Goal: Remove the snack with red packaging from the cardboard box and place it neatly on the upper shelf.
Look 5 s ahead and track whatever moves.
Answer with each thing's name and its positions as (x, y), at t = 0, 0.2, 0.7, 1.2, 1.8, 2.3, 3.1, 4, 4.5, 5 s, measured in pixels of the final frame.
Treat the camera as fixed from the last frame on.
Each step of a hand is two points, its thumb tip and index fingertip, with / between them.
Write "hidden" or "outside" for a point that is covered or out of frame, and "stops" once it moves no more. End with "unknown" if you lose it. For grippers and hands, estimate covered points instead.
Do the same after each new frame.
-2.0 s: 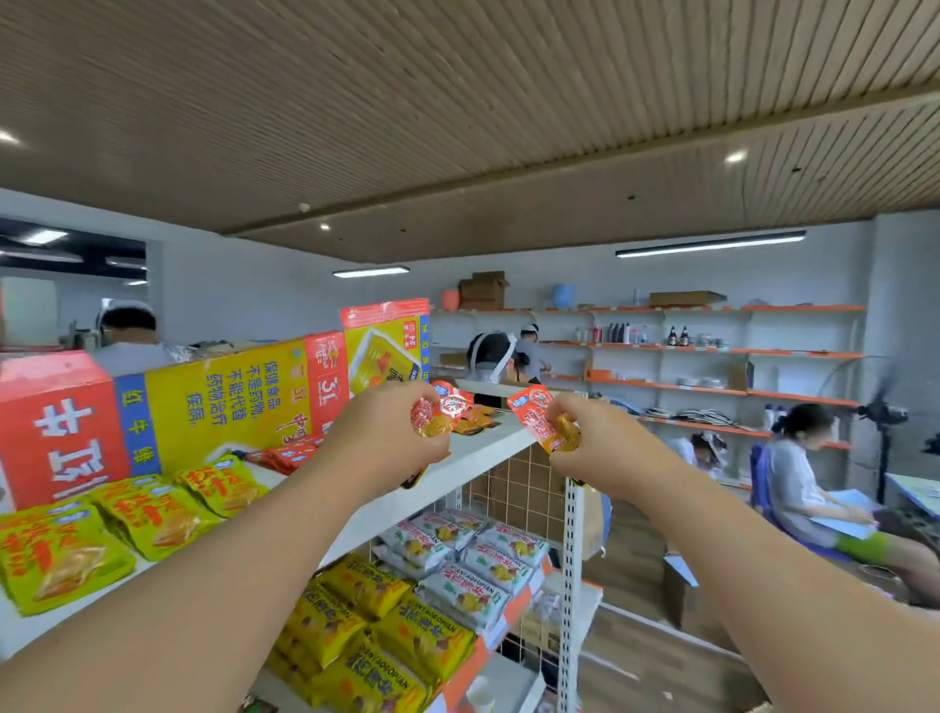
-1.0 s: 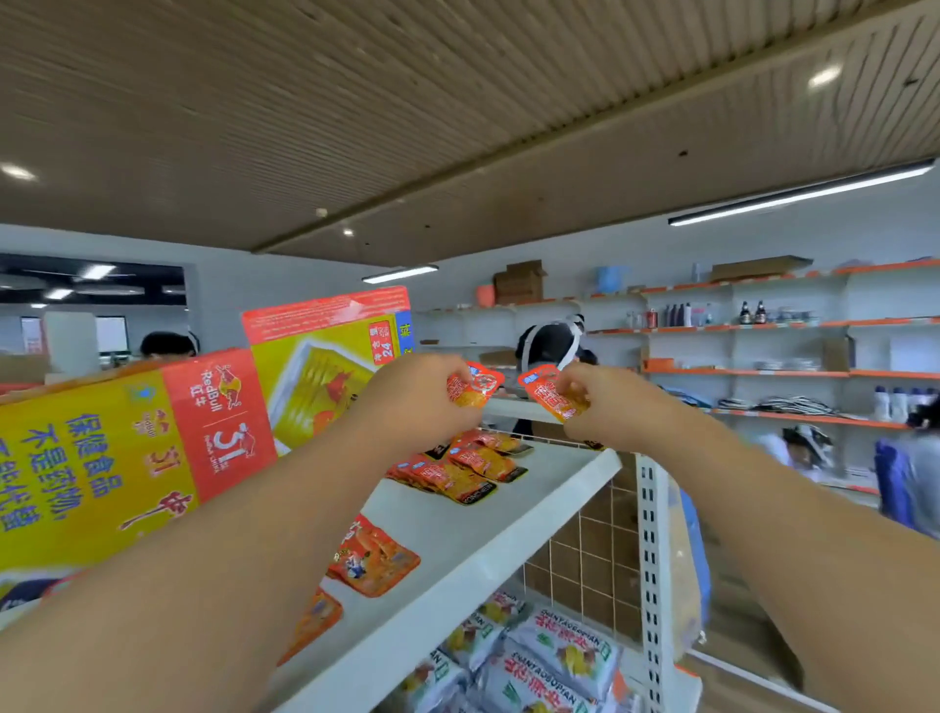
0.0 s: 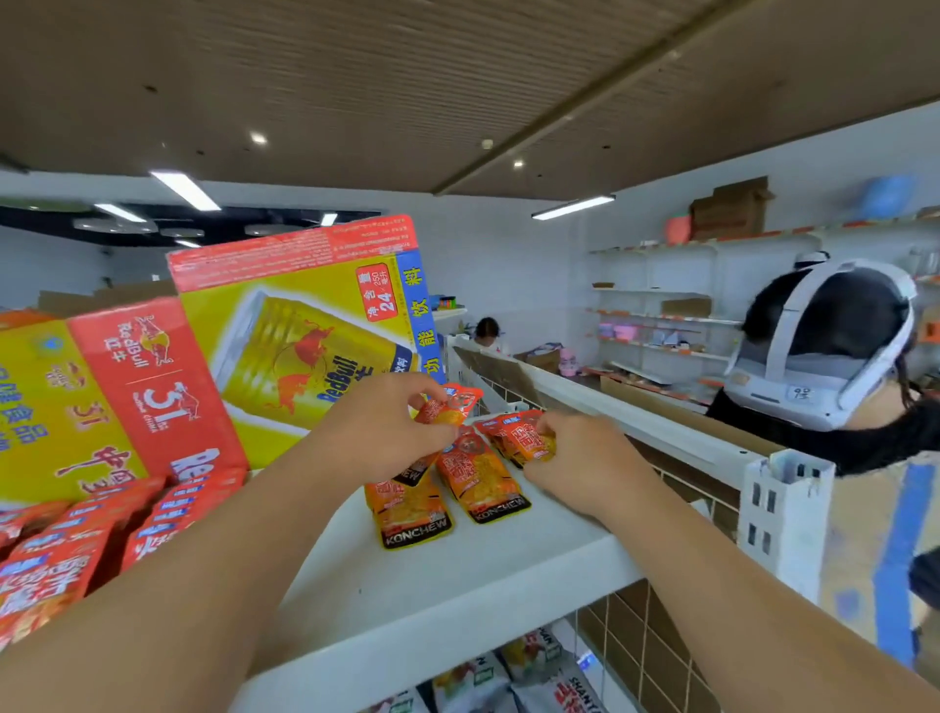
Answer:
red snack packet: (442, 412) (441, 412) (447, 415) (448, 418) (442, 424) (428, 475) (420, 472) (420, 470) (424, 479) (421, 479)
left hand: (457, 428)/(452, 402) (457, 425)/(452, 399) (462, 426)/(454, 398) (464, 431)/(456, 402) (459, 439)/(447, 412) (452, 470)/(418, 472) (439, 479)/(403, 473) (454, 461)/(391, 447) (468, 480)/(416, 450) (469, 486)/(419, 446)
right hand: (524, 462)/(532, 437) (522, 462)/(530, 433) (522, 463)/(529, 438) (519, 466)/(530, 435) (521, 466)/(534, 433) (513, 461)/(529, 444) (512, 460)/(524, 432) (508, 463)/(524, 441) (502, 482)/(511, 468) (490, 492)/(488, 467)

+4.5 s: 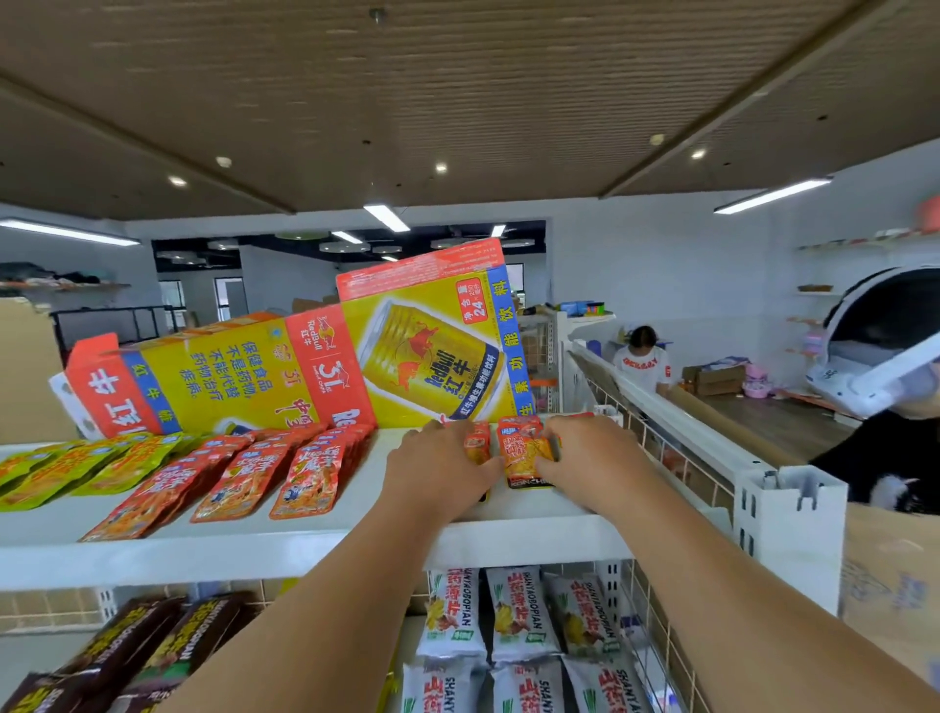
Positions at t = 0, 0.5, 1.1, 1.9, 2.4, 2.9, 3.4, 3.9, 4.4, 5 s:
red snack packet: (476, 445) (474, 445) (469, 436) (461, 425) stops
red snack packet: (566, 419) (562, 420) (582, 459) hidden hidden hidden hidden hidden hidden (564, 447)
left hand: (505, 450)/(476, 423) (505, 455)/(479, 421) (533, 464)/(518, 427) (544, 471)/(531, 434) stops
right hand: (534, 457)/(548, 449) (525, 465)/(534, 447) (556, 409)/(550, 414) (525, 415)/(533, 414) (531, 414)/(531, 416) (525, 417)/(537, 416) (534, 407)/(527, 408) (531, 411)/(526, 412) (533, 412)/(529, 416) (535, 409)/(535, 419)

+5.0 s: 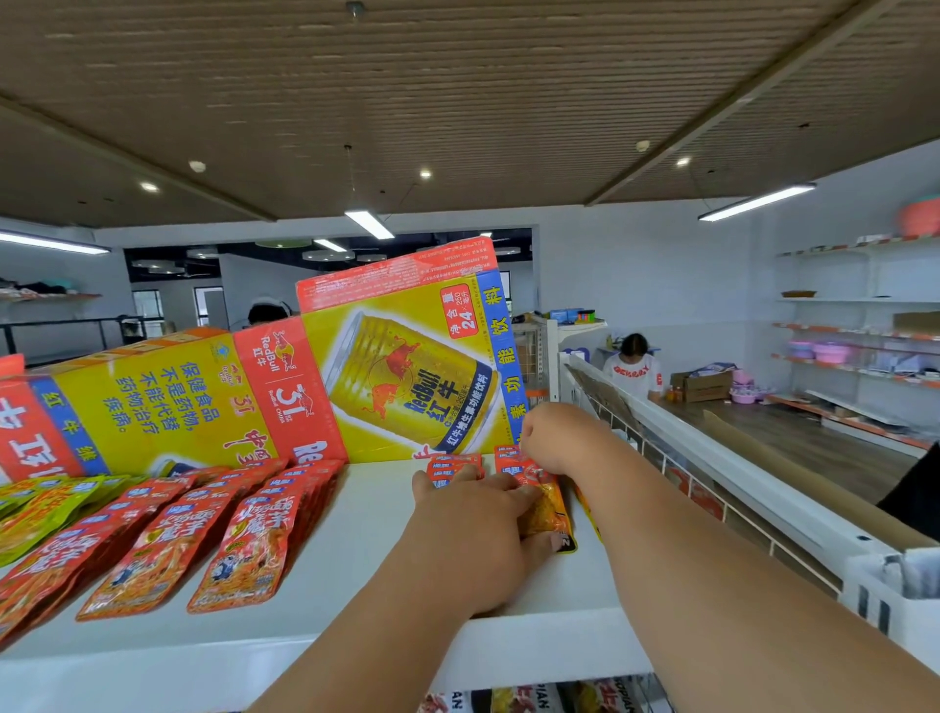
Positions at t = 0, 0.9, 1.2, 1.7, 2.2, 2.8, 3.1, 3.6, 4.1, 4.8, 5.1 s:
red snack packet: (582, 503) (601, 516) (601, 516) (601, 516) hidden hidden hidden hidden hidden hidden hidden
left hand: (559, 530)/(537, 479) (550, 509)/(532, 461) (486, 464)/(474, 428) outside unknown
right hand: (536, 440)/(536, 452) (528, 416)/(532, 429) (509, 440)/(512, 442) (164, 445)/(191, 421) outside outside outside outside outside outside outside

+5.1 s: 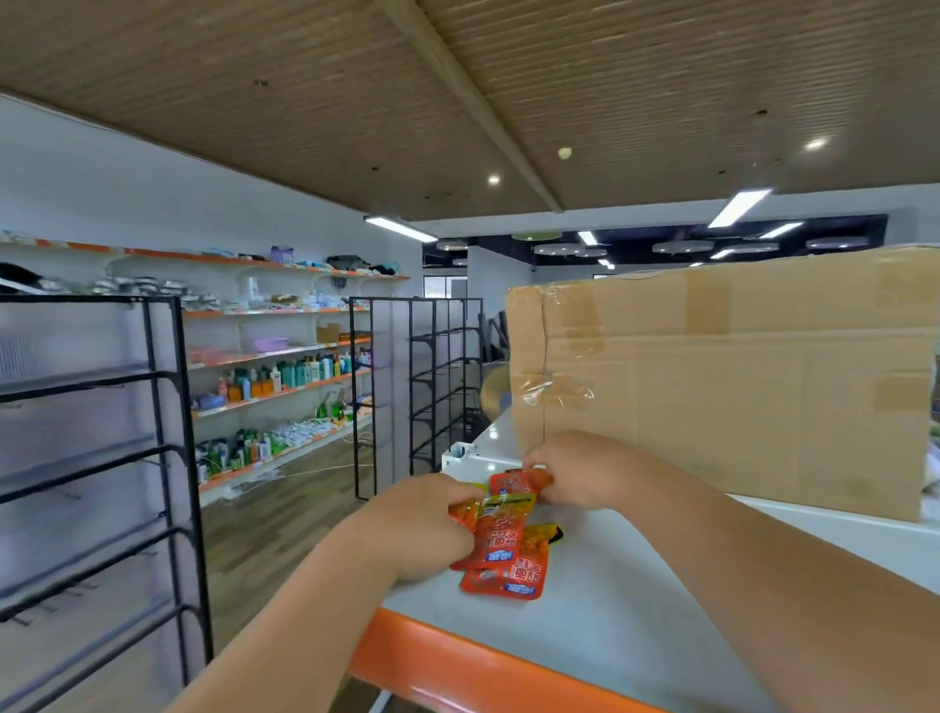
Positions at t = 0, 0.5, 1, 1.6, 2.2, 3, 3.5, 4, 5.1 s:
red snack packet: (467, 515) (463, 518) (481, 490) (504, 545) (462, 512) (492, 456) outside hidden hidden
red snack packet: hidden hidden (598, 526) (596, 530) (600, 525) (639, 444) outside hidden hidden
left hand: (461, 535)/(494, 499) (454, 540)/(494, 500) (455, 463)/(485, 464) (470, 528)/(526, 513) (487, 525)/(496, 490) (505, 473)/(495, 403) outside unknown
right hand: (541, 489)/(533, 487) (544, 502)/(540, 492) (590, 434)/(583, 452) (594, 554)/(573, 506) (588, 542)/(589, 502) (619, 453)/(638, 448) outside unknown

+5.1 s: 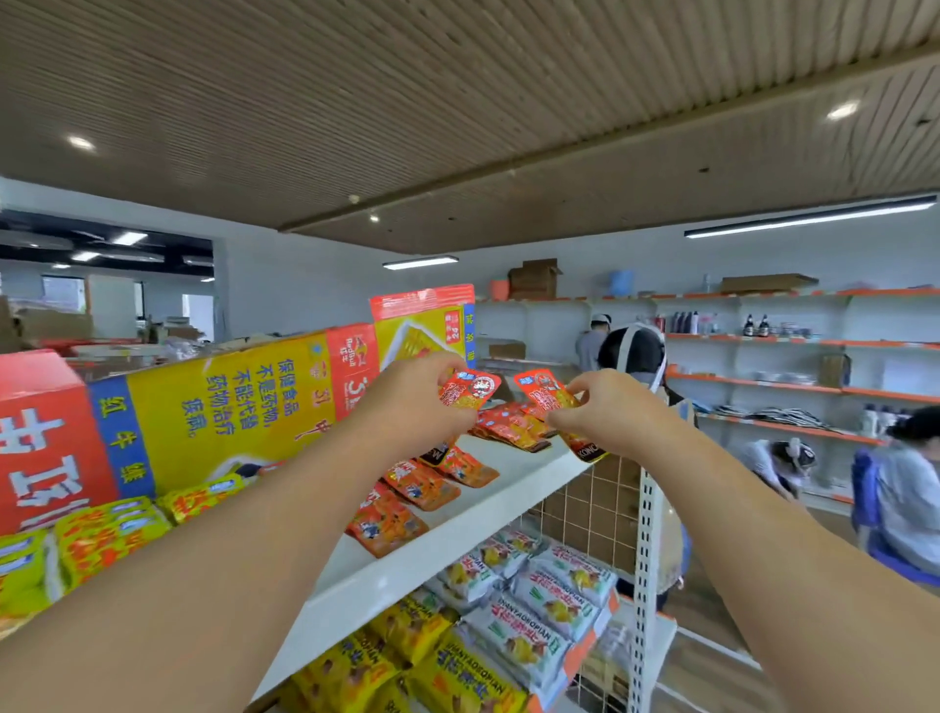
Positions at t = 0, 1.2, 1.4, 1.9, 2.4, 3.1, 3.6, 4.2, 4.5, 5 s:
red snack packet: (466, 393) (521, 375) (520, 378) (512, 391) (515, 393) (516, 382) (524, 367) (557, 392) (555, 402) (553, 405)
red snack packet: (554, 403) (582, 391) (588, 393) (585, 393) (588, 393) (609, 393) stops
left hand: (477, 408)/(468, 358) (523, 385)/(519, 369) (522, 385)/(518, 370) (516, 395)/(500, 373) (520, 397)/(503, 375) (521, 391)/(512, 365) (524, 387)/(514, 360) (518, 402)/(510, 387) (513, 404)/(510, 391) (513, 407)/(509, 395)
right hand: (543, 415)/(572, 406) (548, 411)/(559, 410) (545, 418)/(555, 417) (536, 416)/(544, 422) (536, 419)/(546, 423) (526, 391)/(516, 392) (517, 379)/(516, 372) (549, 402)/(558, 401) (551, 410)/(562, 406) (550, 417)/(557, 410)

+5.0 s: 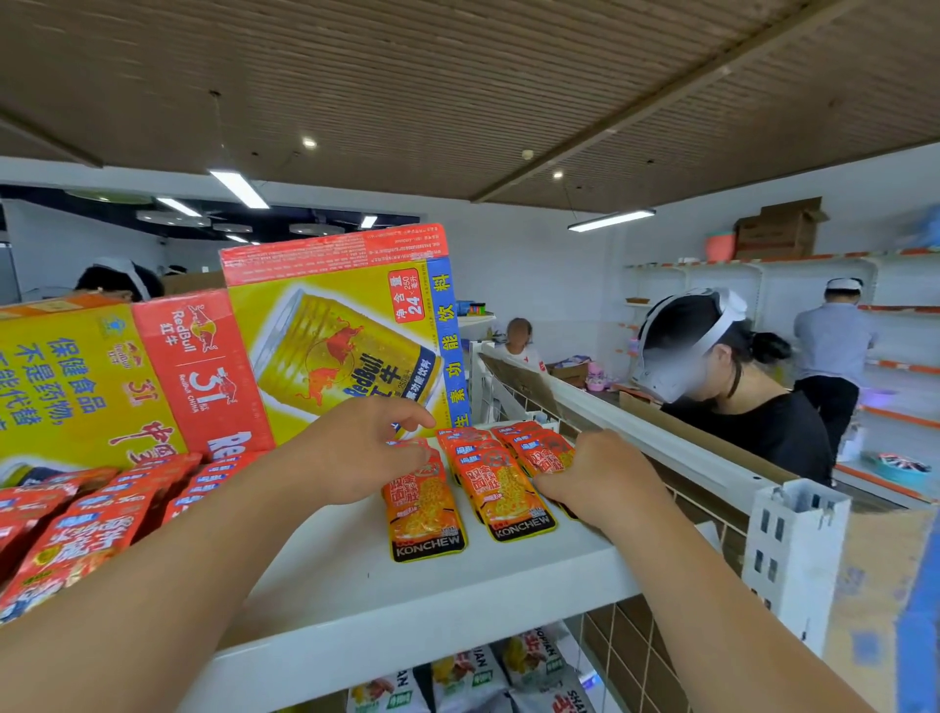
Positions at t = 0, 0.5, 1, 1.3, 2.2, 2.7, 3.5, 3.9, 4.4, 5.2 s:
left hand: (425, 447)/(438, 421) (424, 447)/(437, 420) (447, 462)/(458, 425) (402, 448)/(409, 387) unknown
right hand: (528, 473)/(569, 458) (530, 472)/(572, 461) (514, 430)/(542, 402) (449, 415)/(464, 391) unknown

